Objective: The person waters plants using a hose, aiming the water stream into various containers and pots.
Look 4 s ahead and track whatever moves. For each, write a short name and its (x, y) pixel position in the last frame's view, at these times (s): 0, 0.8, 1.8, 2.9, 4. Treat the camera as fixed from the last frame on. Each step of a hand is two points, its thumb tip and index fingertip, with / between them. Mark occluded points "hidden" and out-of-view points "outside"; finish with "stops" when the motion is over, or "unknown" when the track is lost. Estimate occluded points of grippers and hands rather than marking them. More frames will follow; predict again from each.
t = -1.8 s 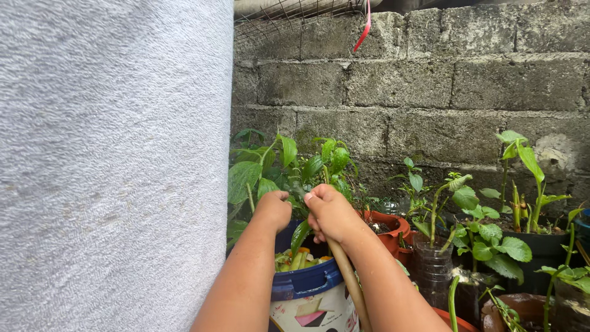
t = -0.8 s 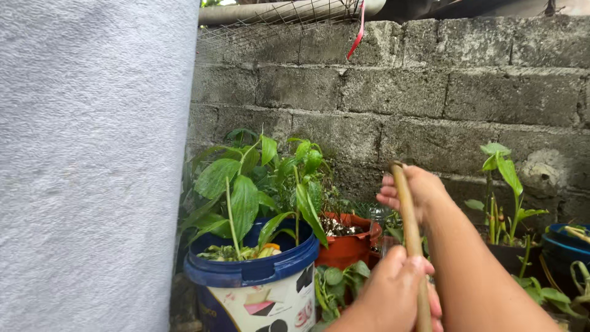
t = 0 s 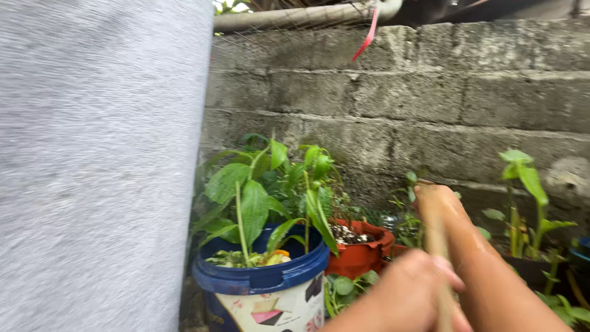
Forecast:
tan garden hose: (438, 249) (491, 320) outside outside outside
left hand: (436, 259)/(448, 270) (436, 269)/(436, 273) (412, 227)/(414, 217) (506, 288)/(496, 271) (515, 281)/(509, 267)
right hand: (416, 186)/(421, 204) (453, 226)/(447, 232) (480, 252)/(476, 264) outside outside

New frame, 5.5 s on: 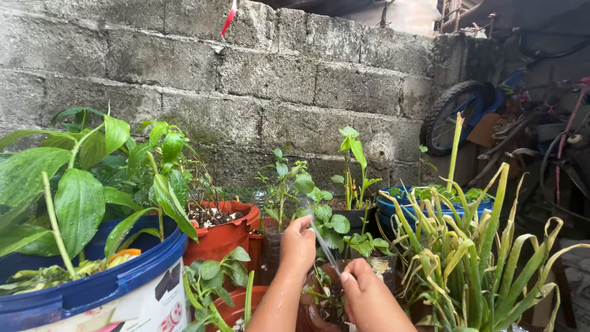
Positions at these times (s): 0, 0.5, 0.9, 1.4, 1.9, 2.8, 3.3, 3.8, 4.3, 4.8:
tan garden hose: hidden (353, 320) (348, 315) (342, 308) (335, 300) (336, 303) (337, 298) (334, 301) (330, 307) (339, 299)
left hand: (311, 228)/(311, 216) (310, 223)/(310, 211) (306, 225)/(306, 214) (299, 226)/(299, 216) (291, 227)/(291, 219) (267, 211)/(268, 205) (229, 193)/(229, 184) (202, 188)/(196, 175) (221, 223)/(219, 206) (229, 228)/(224, 210)
right hand: (339, 274)/(343, 280) (330, 255)/(330, 260) (318, 263)/(320, 268) (313, 270)/(312, 276) (327, 274)/(323, 280) (326, 276)/(322, 281) (323, 265)/(319, 272) (320, 274)/(316, 281) (320, 278)/(314, 283) (329, 268)/(323, 273)

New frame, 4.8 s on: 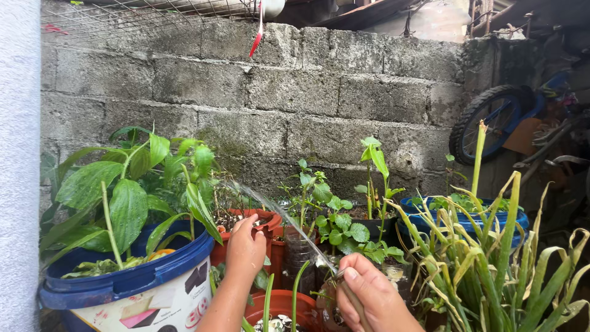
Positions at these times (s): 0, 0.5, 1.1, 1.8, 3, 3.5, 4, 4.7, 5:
tan garden hose: (354, 302) (346, 305) (341, 309) (347, 306) (342, 305) (338, 305) (337, 310) (328, 313) (333, 307)
left hand: (258, 233)/(254, 216) (258, 234)/(253, 216) (257, 235)/(253, 217) (257, 236)/(256, 219) (258, 238)/(258, 223) (257, 239)/(259, 222) (259, 239)/(261, 223) (246, 221)/(249, 214) (249, 218)/(250, 211)
right hand: (345, 272)/(339, 276) (334, 276)/(331, 283) (331, 282)/(328, 288) (335, 277)/(330, 283) (332, 276)/(328, 283) (326, 277)/(325, 285) (325, 283)/(323, 289) (324, 291)/(324, 295) (327, 285)/(326, 290)

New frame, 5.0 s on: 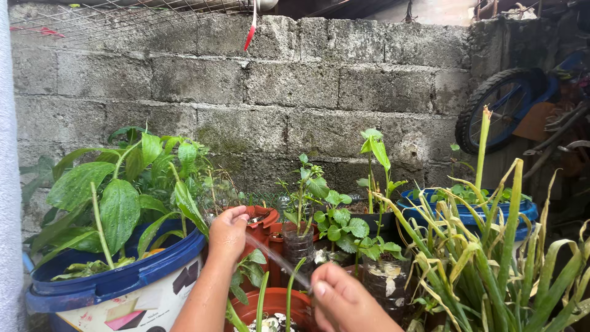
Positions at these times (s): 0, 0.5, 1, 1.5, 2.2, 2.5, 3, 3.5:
tan garden hose: (323, 309) (317, 302) (310, 299) hidden hidden hidden hidden hidden
left hand: (246, 217)/(248, 210) (263, 247)/(267, 237) (258, 234)/(261, 226) (258, 233)/(262, 227) (279, 265)/(287, 260) (322, 219)/(326, 215) (344, 233)/(346, 229) (340, 233)/(344, 226)
right hand: (316, 286)/(316, 291) (312, 284)/(313, 288) (306, 287)/(308, 290) (300, 285)/(302, 290) (331, 273)/(332, 278) (328, 265)/(329, 274) (333, 276)/(338, 274) (331, 265)/(336, 268)

